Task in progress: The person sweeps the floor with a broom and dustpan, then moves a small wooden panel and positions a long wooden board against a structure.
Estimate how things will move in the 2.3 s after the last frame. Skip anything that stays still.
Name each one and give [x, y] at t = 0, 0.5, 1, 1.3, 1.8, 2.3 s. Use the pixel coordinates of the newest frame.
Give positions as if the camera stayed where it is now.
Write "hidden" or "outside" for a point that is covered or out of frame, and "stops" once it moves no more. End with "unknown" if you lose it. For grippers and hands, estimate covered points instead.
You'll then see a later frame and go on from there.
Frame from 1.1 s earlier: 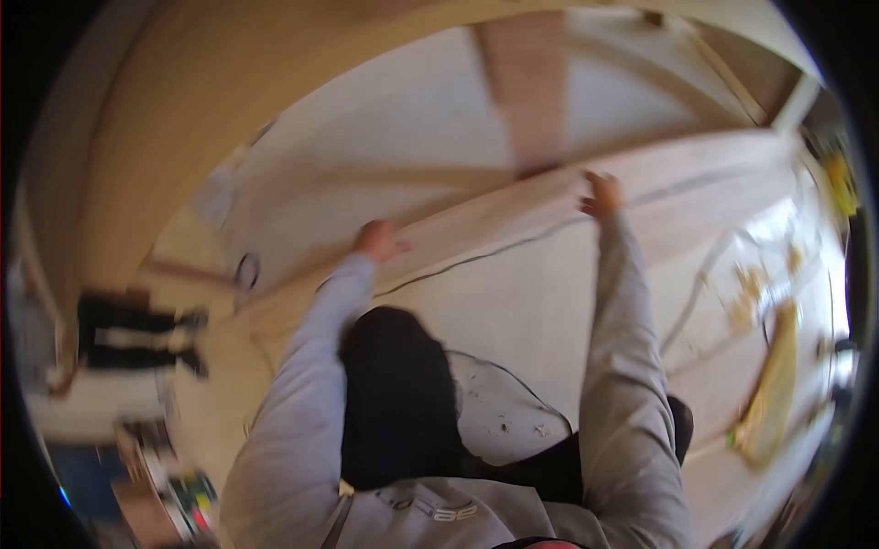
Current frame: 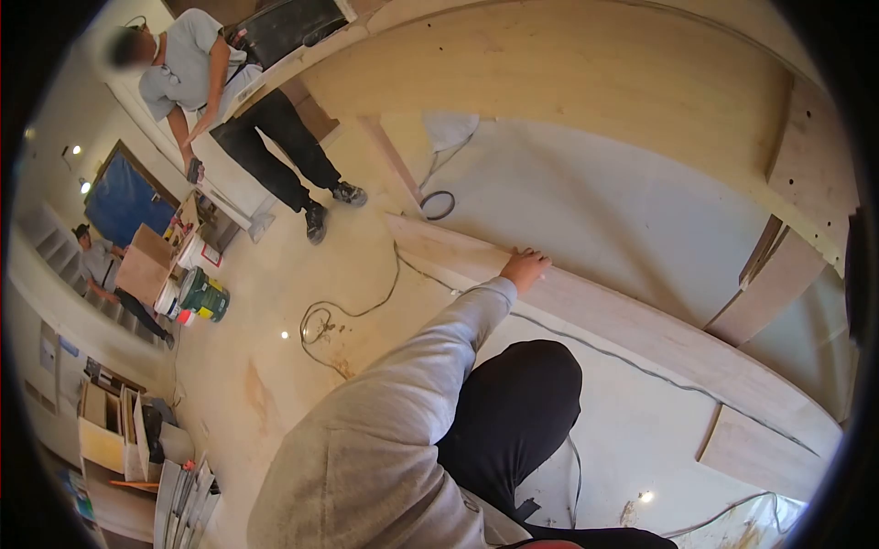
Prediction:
long wooden board: hidden hidden hidden [641, 316] [556, 229] [556, 229]

